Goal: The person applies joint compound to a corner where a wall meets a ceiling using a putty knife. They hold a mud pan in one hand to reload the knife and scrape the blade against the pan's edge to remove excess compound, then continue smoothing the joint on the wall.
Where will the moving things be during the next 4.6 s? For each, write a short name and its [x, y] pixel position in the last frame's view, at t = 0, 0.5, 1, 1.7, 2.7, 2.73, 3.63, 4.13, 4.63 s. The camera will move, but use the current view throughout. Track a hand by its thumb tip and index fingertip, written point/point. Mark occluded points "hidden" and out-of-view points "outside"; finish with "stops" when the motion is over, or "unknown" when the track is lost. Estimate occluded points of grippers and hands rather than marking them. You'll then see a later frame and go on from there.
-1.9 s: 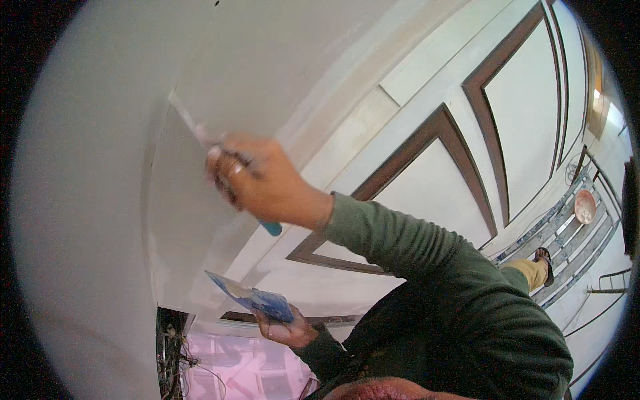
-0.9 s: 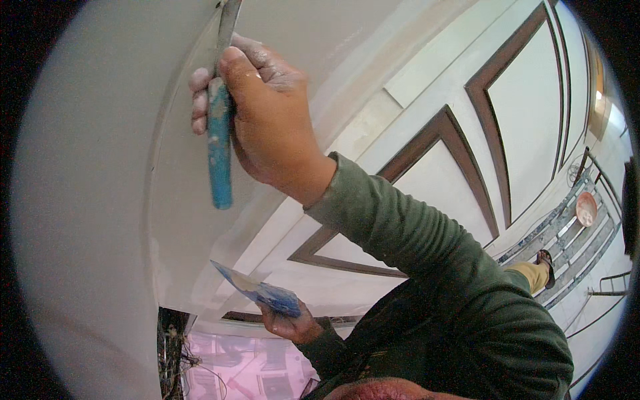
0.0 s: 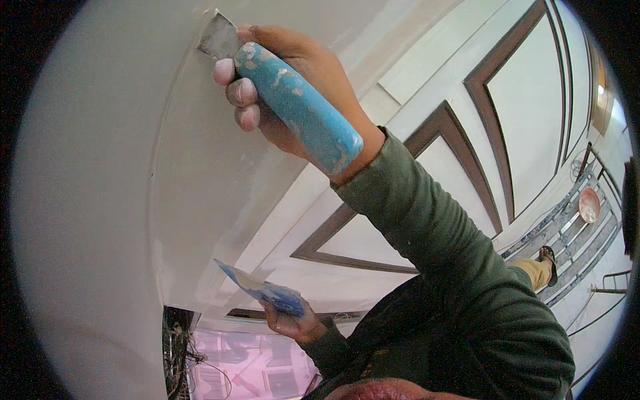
putty knife with teal handle: [262, 70] [218, 137] [252, 90] [153, 155] [222, 107] [218, 126] [238, 82] [203, 216] [287, 127]
left hand: [264, 305]/[262, 290] [266, 304]/[262, 289] [268, 298]/[266, 285] [262, 304]/[260, 291] [267, 312]/[265, 296] [270, 309]/[266, 295] [270, 290]/[267, 277] [263, 299]/[262, 285] [269, 291]/[273, 281]
right hand: [252, 27]/[235, 56] [212, 59]/[191, 89] [248, 38]/[221, 59] [157, 93]/[153, 119] [222, 71]/[207, 55] [214, 93]/[201, 77] [228, 45]/[243, 39] [193, 196]/[197, 183] [280, 87]/[266, 66]

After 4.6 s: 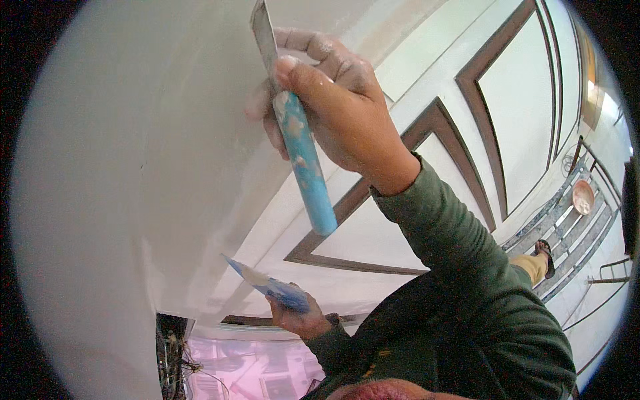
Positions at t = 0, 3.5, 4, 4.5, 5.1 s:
putty knife with teal handle: [288, 110] hidden hidden [334, 58] [381, 149]
flat blue plastic scraper (mud pan): [270, 286] [291, 375] [291, 390] [297, 375] [304, 324]
left hand: [265, 295]/[268, 285] [290, 390]/[288, 382] outside/[291, 398] [294, 390]/[292, 386] [298, 340]/[294, 327]

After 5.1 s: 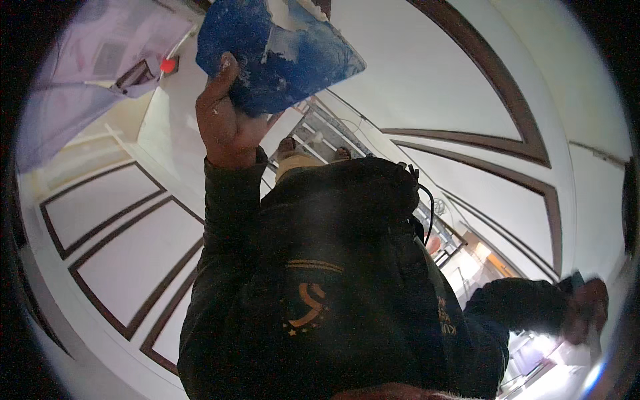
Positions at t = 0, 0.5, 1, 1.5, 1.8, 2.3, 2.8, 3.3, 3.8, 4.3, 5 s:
putty knife with teal handle: [577, 290] [443, 98] [464, 66] [417, 94] [414, 94] [439, 112] [450, 150] [469, 139] [471, 218] [485, 240] [487, 198]
flat blue plastic scraper (mud pan): [275, 52] [356, 55] [404, 60] [377, 31] [369, 23] [405, 16] [436, 48] [437, 113] [448, 66] [468, 88] [469, 73]
left hand: [228, 70]/[244, 35] [301, 37]/[340, 22] [363, 35]/[394, 35] [342, 13]/[371, 15] [337, 2]/[368, 8] outside/[406, 7] [417, 23]/[437, 39] [426, 77]/[444, 94] [447, 31]/[452, 27] [469, 62]/[479, 41] [467, 50]/[475, 30]
right hand: [586, 273]/[593, 257] [475, 96]/[447, 61] [469, 84]/[465, 57] [422, 99]/[424, 75] [421, 116]/[420, 88] [431, 126]/[428, 111] [463, 146]/[441, 138] [470, 152]/[468, 132] [471, 223]/[485, 202] [477, 242]/[488, 231] [469, 209]/[468, 210]

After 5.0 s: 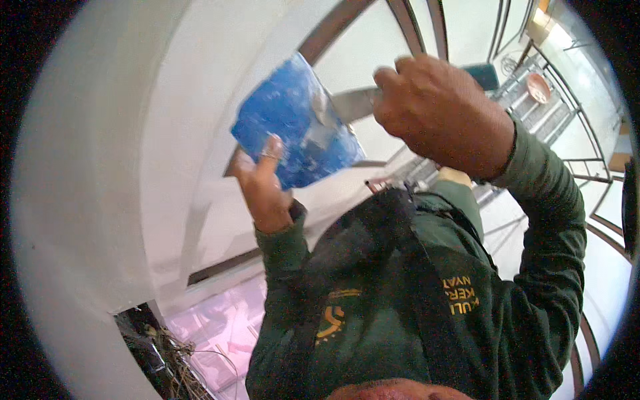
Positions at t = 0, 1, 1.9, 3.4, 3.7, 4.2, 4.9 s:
flat blue plastic scraper (mud pan): [295, 125] [293, 149] [294, 148] [298, 147] [296, 146] [294, 150] [291, 148]
left hand: [273, 139]/[264, 124] [267, 159]/[269, 144] [270, 157]/[270, 144] [275, 157]/[277, 144] [269, 156]/[274, 144] [272, 158]/[277, 148] [268, 156]/[273, 144]

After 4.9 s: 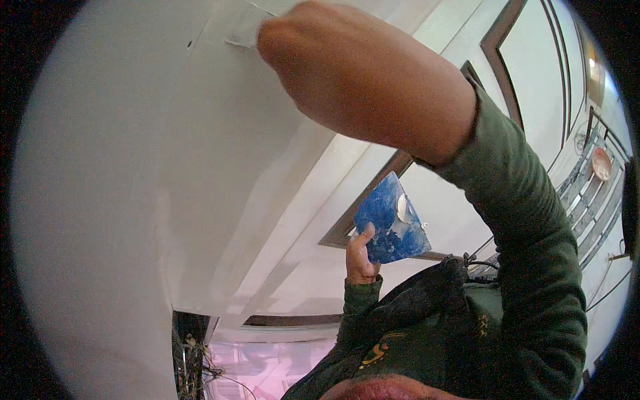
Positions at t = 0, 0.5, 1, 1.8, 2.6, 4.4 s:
putty knife with teal handle: [260, 30] [279, 34] [262, 52] [335, 13] [273, 37] outside
flat blue plastic scraper (mud pan): [391, 222] [394, 224] [394, 221] [393, 220] [372, 245] [367, 226]
left hand: [373, 225]/[377, 216] [375, 226]/[376, 221] [373, 225]/[380, 218] [373, 225]/[376, 217] [362, 231]/[368, 223] [348, 231]/[353, 220]
right hand: [294, 76]/[294, 65] [295, 56]/[284, 48] [280, 80]/[281, 77] outside [269, 23]/[281, 15] outside

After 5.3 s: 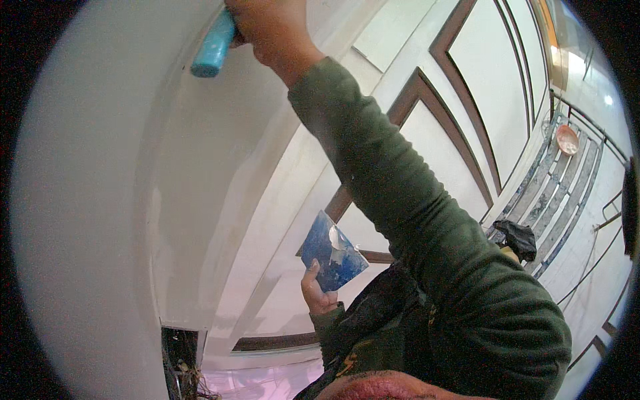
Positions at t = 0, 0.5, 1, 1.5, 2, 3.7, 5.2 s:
putty knife with teal handle: [222, 28] [212, 62] [244, 139] [262, 43] [208, 129] [286, 49] [323, 246]
flat blue plastic scraper (mud pan): [332, 253] [325, 260] [322, 267] [326, 263] [326, 265] [326, 262] [307, 258]
left hand: [315, 260]/[319, 252] [307, 268]/[313, 259] [306, 274]/[312, 265] [305, 269]/[316, 264] [308, 268]/[315, 263] [312, 266]/[316, 255] [289, 270]/[301, 253]
right hand: outside/[234, 2] [208, 26]/[212, 36] [234, 119]/[232, 105] [254, 14]/[240, 22] [194, 112]/[191, 123] [279, 15]/[276, 10] [330, 253]/[312, 237]

